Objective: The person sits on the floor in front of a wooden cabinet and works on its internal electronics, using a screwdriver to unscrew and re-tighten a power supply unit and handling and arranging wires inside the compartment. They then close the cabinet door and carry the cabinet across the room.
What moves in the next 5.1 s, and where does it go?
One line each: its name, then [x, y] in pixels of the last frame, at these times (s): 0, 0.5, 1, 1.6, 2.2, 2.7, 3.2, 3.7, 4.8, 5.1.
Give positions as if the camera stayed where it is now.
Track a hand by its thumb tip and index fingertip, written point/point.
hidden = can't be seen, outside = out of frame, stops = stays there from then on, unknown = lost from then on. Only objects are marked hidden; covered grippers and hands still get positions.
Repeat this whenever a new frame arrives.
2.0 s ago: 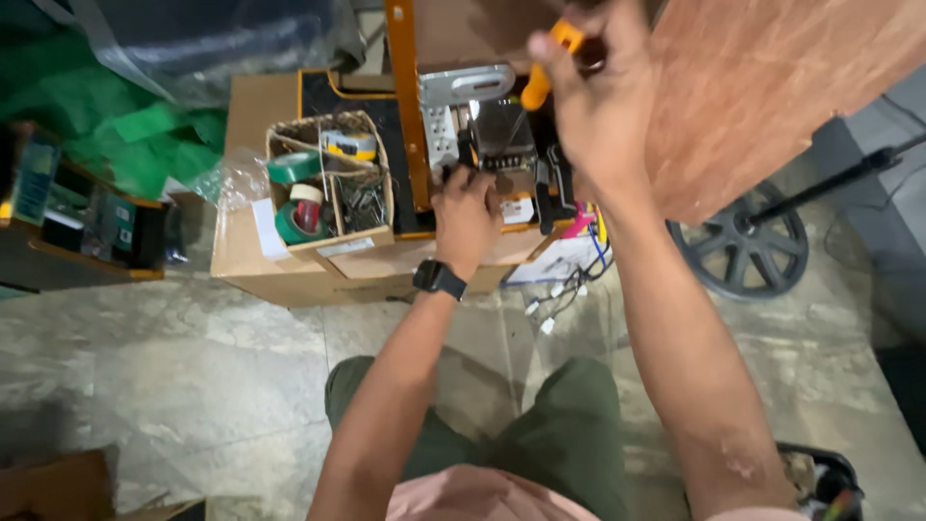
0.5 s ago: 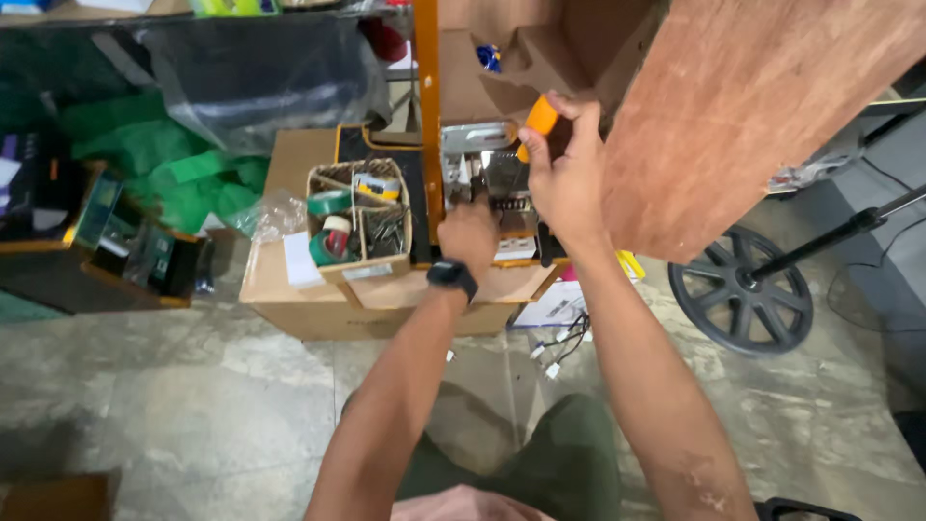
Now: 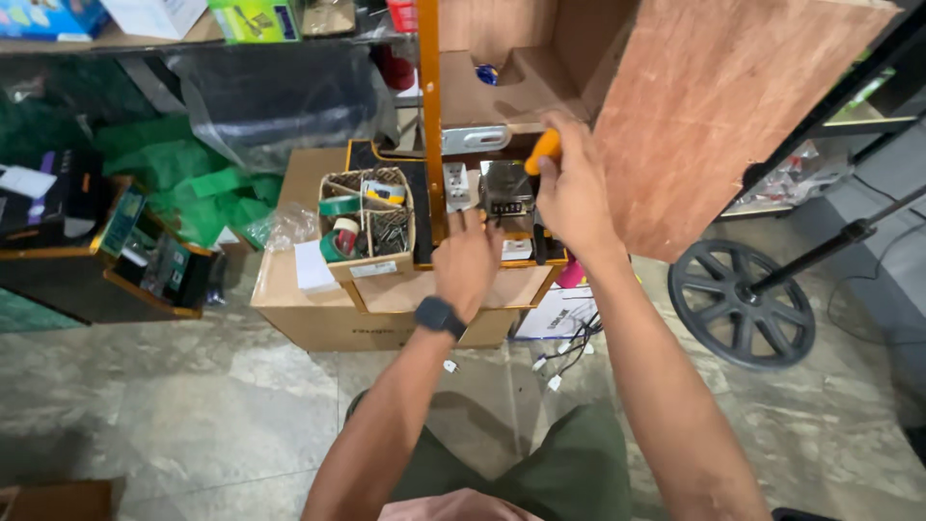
large orange-handled screwdriver: [538, 159] [541, 166] [405, 187] [373, 208] [377, 201] [375, 202] [370, 201] [371, 203] [369, 213] [369, 213]
small black and orange screwdriver: [483, 224] [354, 240] [374, 231] [368, 225] [366, 223] [363, 217] [363, 217] [363, 223] [358, 230] [358, 230]
black and grey pliers: [540, 240] [540, 240] [540, 240] [540, 240] [540, 240] [540, 240] [540, 240] [540, 240] [540, 240] [544, 221]
left hand: [494, 223]/[475, 217] [363, 249]/[348, 235] [384, 243]/[370, 227] [381, 247]/[365, 224] [373, 238]/[362, 241] [377, 239]/[368, 238] [379, 243]/[369, 238] [375, 242]/[370, 244] [475, 265]/[472, 247] [501, 280]/[488, 233]
right hand: [547, 163]/[550, 123] [533, 152]/[559, 128] [417, 240]/[407, 237] [401, 269]/[378, 231] [390, 269]/[373, 234] [385, 254]/[378, 225] [383, 259]/[373, 232] [389, 268]/[376, 234] [530, 259]/[548, 237] [555, 232]/[559, 234]

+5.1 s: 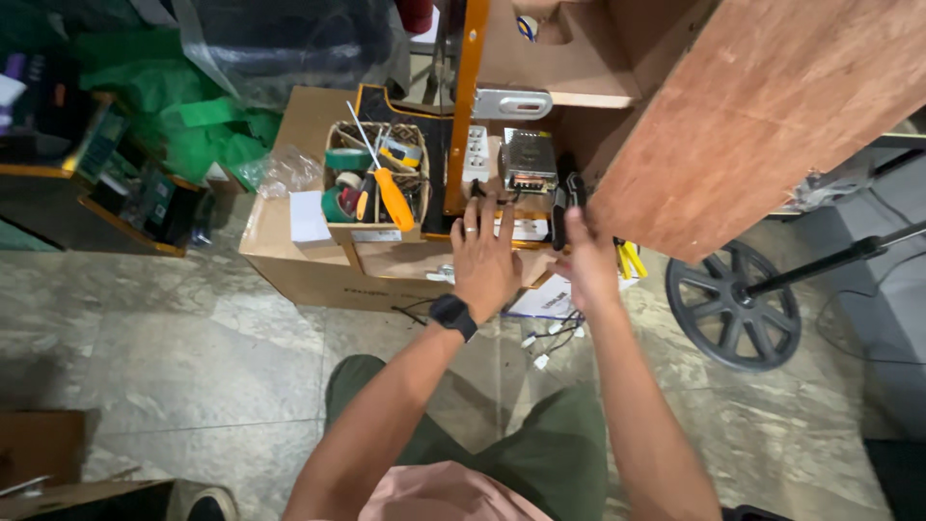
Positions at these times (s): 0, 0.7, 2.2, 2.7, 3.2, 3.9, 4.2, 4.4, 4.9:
black and grey pliers: [567, 200] [565, 221] [419, 177] stops
left hand: [513, 257]/[507, 206] [501, 245]/[502, 199] [399, 182]/[396, 163] [424, 197]/[414, 173] [423, 207]/[410, 176] stops
right hand: [577, 213]/[579, 215] [536, 273]/[536, 261] [411, 221]/[436, 202] [430, 223]/[444, 211] [443, 240]/[447, 238] [521, 212]/[537, 177] [522, 216]/[529, 188] [516, 216]/[528, 193] [515, 216]/[535, 187]

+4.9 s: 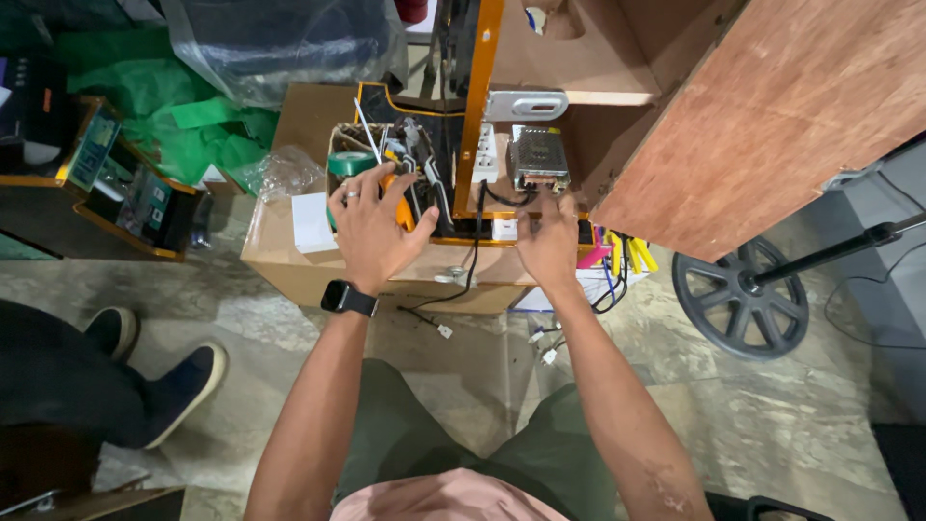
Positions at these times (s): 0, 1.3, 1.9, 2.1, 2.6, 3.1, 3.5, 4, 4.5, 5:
black power cord with white plug: [464, 291] [464, 291] [489, 294] [479, 295] [452, 304] [452, 304] [452, 304] [452, 304] [477, 299] [505, 312]
left hand: [432, 213]/[413, 180] [430, 210]/[405, 172] [430, 204]/[403, 171] [429, 204]/[403, 172] [428, 207]/[406, 174] [396, 197]/[366, 163] [406, 203]/[344, 170] [411, 211]/[354, 171] [437, 234]/[433, 215] [488, 276]/[484, 245]
right hand: [523, 213]/[543, 183] [477, 245]/[488, 227] [483, 244]/[489, 237] [478, 247]/[489, 241] [561, 173]/[567, 159] [470, 231]/[471, 208] [425, 232]/[435, 202] [466, 241]/[476, 225] [472, 260]/[488, 227] [493, 276]/[486, 278]

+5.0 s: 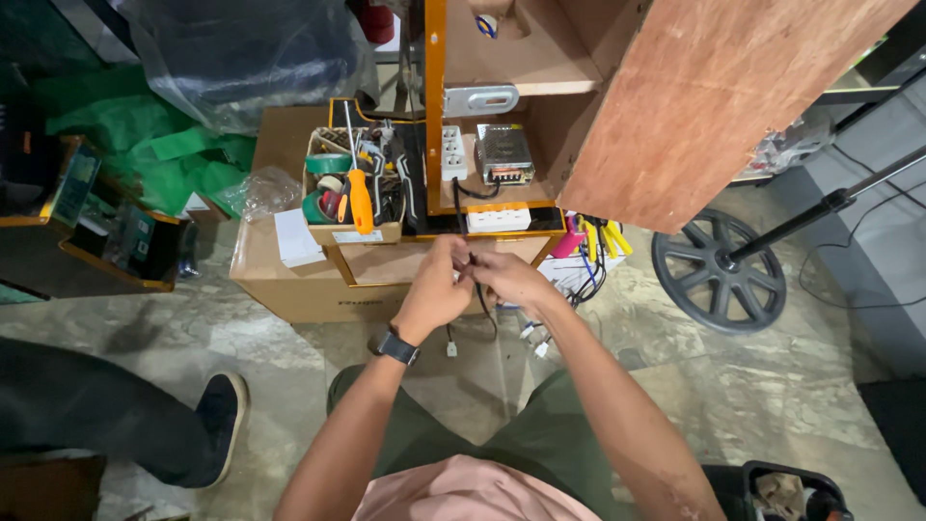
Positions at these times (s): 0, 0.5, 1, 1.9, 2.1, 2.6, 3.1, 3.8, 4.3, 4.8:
black power cord with white plug: [479, 294] [489, 287] [501, 257] [493, 259] [475, 294] [457, 286] stops
stubby red screwdriver: [328, 201] [328, 201] [328, 201] [328, 201] [328, 201] [328, 201] [327, 202] hidden hidden [484, 143]
left hand: [467, 270]/[461, 241] [462, 252]/[457, 221] [480, 268]/[476, 245] [488, 251]/[484, 257] [481, 254]/[474, 260] [425, 230]/[421, 228] [379, 224]/[358, 211] [334, 202]/[327, 191] [394, 199]/[392, 180] [506, 247]/[479, 196]
right hand: [473, 271]/[467, 274] [489, 318]/[489, 322] [513, 242]/[509, 229] [481, 296]/[472, 284] [507, 253]/[506, 249] [477, 209]/[478, 203] [461, 222]/[460, 204] [462, 234]/[460, 210] [461, 216]/[463, 191] [485, 147]/[487, 136]

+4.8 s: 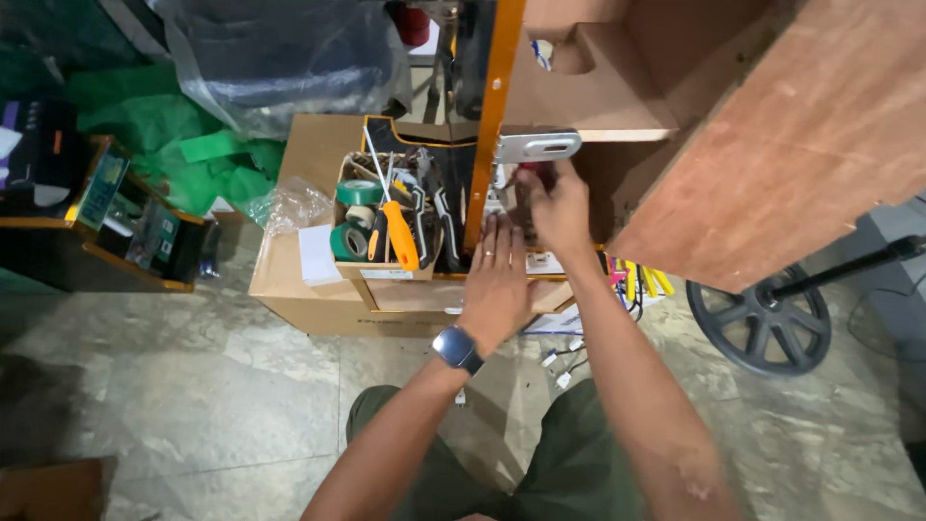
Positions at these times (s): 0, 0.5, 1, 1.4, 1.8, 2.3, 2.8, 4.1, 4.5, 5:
left hand: [542, 284]/[517, 228] [518, 275]/[512, 230] [520, 278]/[513, 231] [519, 287]/[513, 232] [523, 289]/[515, 232] [523, 292]/[515, 234] [520, 289]/[516, 233] [517, 279]/[517, 236] stops
right hand: [527, 175]/[531, 163] [505, 175]/[502, 166] [516, 165]/[509, 159] [501, 180]/[492, 168] [499, 172]/[492, 165] [514, 161]/[512, 157] [509, 164]/[505, 157] stops

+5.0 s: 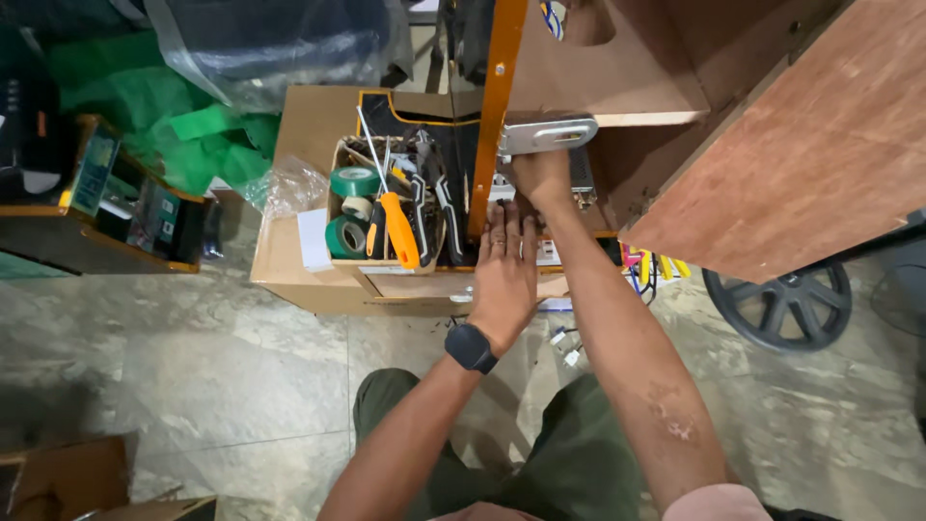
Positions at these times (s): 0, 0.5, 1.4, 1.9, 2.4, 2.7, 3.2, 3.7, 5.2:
black power cord with white plug: [451, 320] [451, 320] [451, 320] [451, 320] [451, 320] [451, 320] [451, 320] [491, 308] [540, 252]
stubby red screwdriver: hidden hidden hidden hidden [595, 197] [583, 215] [582, 246] [521, 303] hidden
left hand: [526, 262]/[524, 215] [526, 262]/[524, 216] [527, 269]/[522, 216] [543, 281]/[524, 212] [534, 223]/[528, 214] [531, 229]/[525, 220] [529, 237]/[522, 213] [479, 280]/[479, 262] [493, 237]/[502, 245]
right hand: [515, 141]/[514, 134] [510, 140]/[509, 136] [511, 131]/[510, 131] [498, 149]/[503, 137] [591, 202]/[590, 179] [577, 218]/[597, 180] [582, 253]/[594, 192] [517, 310]/[509, 274] [590, 182]/[579, 156]

